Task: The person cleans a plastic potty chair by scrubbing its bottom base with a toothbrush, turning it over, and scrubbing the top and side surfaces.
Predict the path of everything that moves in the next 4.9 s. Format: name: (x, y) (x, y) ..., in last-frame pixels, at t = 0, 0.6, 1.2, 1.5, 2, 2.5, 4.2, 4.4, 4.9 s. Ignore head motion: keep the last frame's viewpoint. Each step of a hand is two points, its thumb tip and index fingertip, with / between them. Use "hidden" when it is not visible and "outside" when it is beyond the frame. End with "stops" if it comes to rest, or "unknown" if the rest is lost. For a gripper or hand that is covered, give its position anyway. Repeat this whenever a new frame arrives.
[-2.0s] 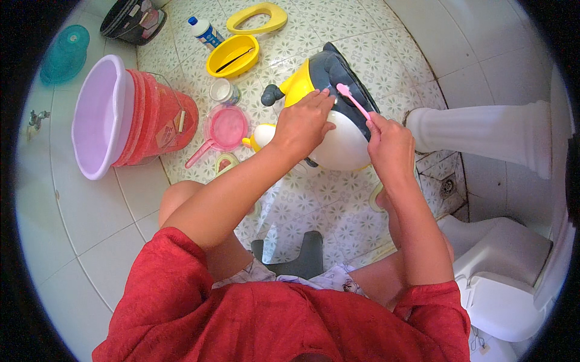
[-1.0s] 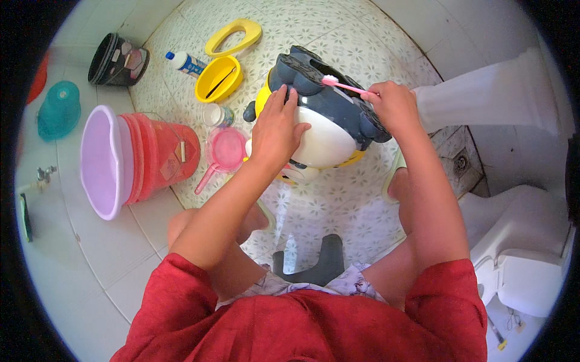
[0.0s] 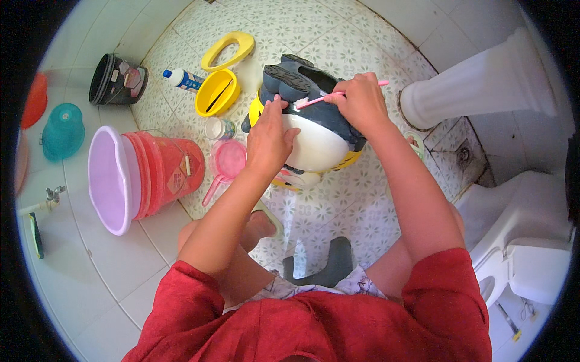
yellow and gray tiger potty chair: (308, 122) (308, 120) (307, 119) (306, 117) (304, 112) (302, 113) (287, 116) stops
pink toothbrush: (324, 98) (317, 101) (328, 96) (318, 98) (324, 90) (319, 96) (295, 97) (292, 100) (298, 98)
left hand: (295, 127)/(283, 99) (304, 135)/(278, 93) (302, 132)/(273, 92) (305, 129)/(275, 92) (302, 130)/(275, 93) (304, 127)/(272, 97) (297, 157)/(277, 120) (299, 157)/(280, 120) (301, 155)/(284, 120)
right hand: (329, 96)/(339, 92) (323, 100)/(337, 96) (346, 92)/(347, 90) (335, 90)/(339, 88) (332, 85)/(341, 81) (330, 92)/(340, 85) (308, 86)/(315, 80) (308, 87)/(313, 80) (312, 84)/(319, 78)

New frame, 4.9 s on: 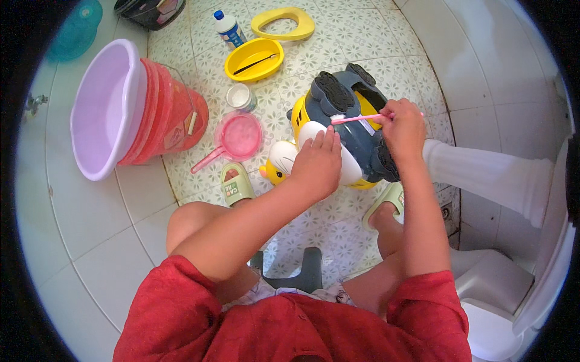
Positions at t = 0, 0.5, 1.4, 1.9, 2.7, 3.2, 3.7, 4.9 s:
pink toothbrush: (359, 119) (361, 118) (368, 120) (355, 123) (355, 122) (354, 119) (365, 119) (332, 117)
left hand: (334, 170)/(334, 131) (330, 162)/(328, 123) (329, 169)/(326, 128) (329, 168)/(327, 129) (329, 161)/(327, 130) (330, 162)/(329, 128) (329, 162)/(328, 128) (326, 158)/(322, 124)
right hand: (379, 114)/(388, 113) (373, 117)/(383, 112) (379, 121)/(390, 125) (370, 123)/(381, 124) (372, 124)/(381, 121) (372, 118)/(379, 114) (377, 118)/(385, 115) (344, 136)/(344, 125)

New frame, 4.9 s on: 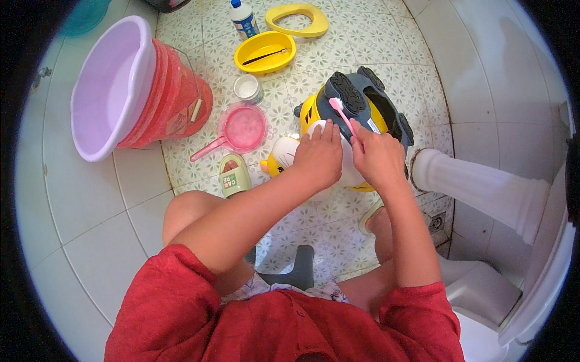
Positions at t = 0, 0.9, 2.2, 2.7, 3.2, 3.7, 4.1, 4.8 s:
pink toothbrush: (344, 118) (337, 120) (336, 121) (340, 121) (356, 112) (364, 132) (366, 127) (363, 126)
left hand: (334, 158)/(332, 123) (330, 159)/(336, 125) (331, 163)/(336, 127) (328, 168)/(335, 127) stops
right hand: (355, 138)/(355, 127) (343, 135)/(347, 126) (343, 133)/(346, 128) (349, 134)/(352, 133) (361, 131)/(363, 123) (378, 142)/(378, 138) (381, 133)/(385, 132) (383, 132)/(389, 131)

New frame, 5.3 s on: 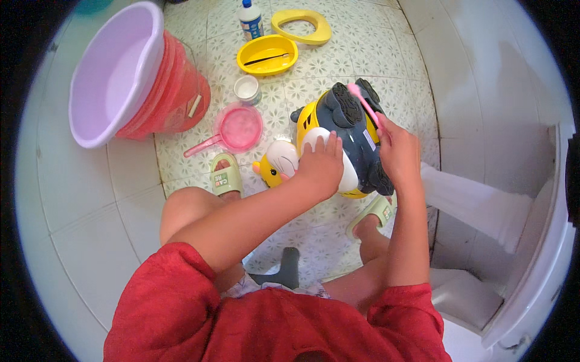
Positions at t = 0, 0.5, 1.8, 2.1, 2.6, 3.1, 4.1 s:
yellow and gray tiger potty chair: (343, 138) (331, 133) (366, 146) (370, 150) (371, 134) (350, 129) (341, 141)
pink toothbrush: (366, 106) (343, 117) (404, 130) (402, 143) (382, 151) (357, 159) (341, 177)
left hand: (329, 169)/(335, 135) (331, 167)/(336, 135) (371, 112)/(348, 101) (380, 119)/(359, 107) (388, 134)/(382, 113) (316, 162)/(325, 135) (289, 154)/(303, 130)
right hand: (378, 128)/(376, 117) (363, 134)/(355, 120) (395, 145)/(391, 150) (398, 136)/(393, 141) (379, 141)/(375, 140) (344, 157)/(339, 159) (340, 201)/(341, 174)

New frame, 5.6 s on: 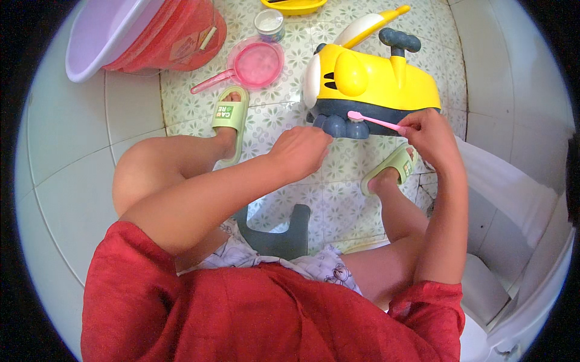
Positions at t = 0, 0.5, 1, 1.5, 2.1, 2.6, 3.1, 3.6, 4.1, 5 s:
pink toothbrush: (377, 122) (367, 119) (367, 131) (360, 122) (379, 124) (379, 121) (374, 120) (371, 117) (374, 118) (360, 112)
left hand: (319, 152)/(321, 145) (311, 142)/(316, 135) (310, 144)/(315, 132) (326, 123)/(311, 122) (328, 165)/(352, 135) (328, 171)/(345, 135) (330, 166)/(343, 129) (330, 167)/(338, 130) unknown
right hand: (402, 130)/(400, 128) (389, 132)/(391, 128) (393, 139)/(392, 134) (387, 135)/(386, 129) (400, 131)/(404, 132) (398, 127)/(403, 127) (394, 134)/(392, 126) (393, 129)/(385, 121) (395, 129)/(391, 125) (386, 129)/(382, 120)

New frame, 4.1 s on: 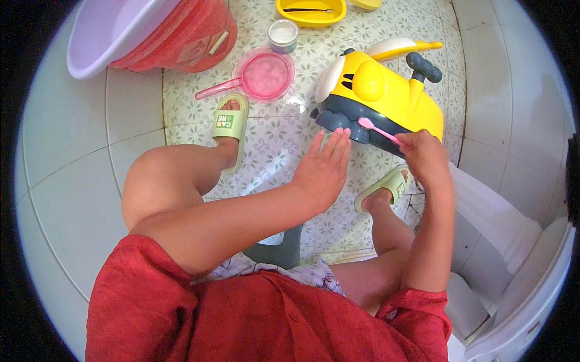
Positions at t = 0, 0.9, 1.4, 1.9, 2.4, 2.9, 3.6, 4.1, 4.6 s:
pink toothbrush: (381, 131) (367, 126) (377, 123) (367, 122) (379, 124) (390, 120) (385, 117) (378, 115) (374, 112)
right hand: (401, 143)/(396, 139) (392, 143)/(388, 135) (392, 140)/(390, 131) (383, 134)/(387, 136) (393, 136)/(398, 139) (400, 133)/(402, 135) (397, 131)/(399, 131) (391, 130)/(393, 130) (391, 127)/(393, 127)

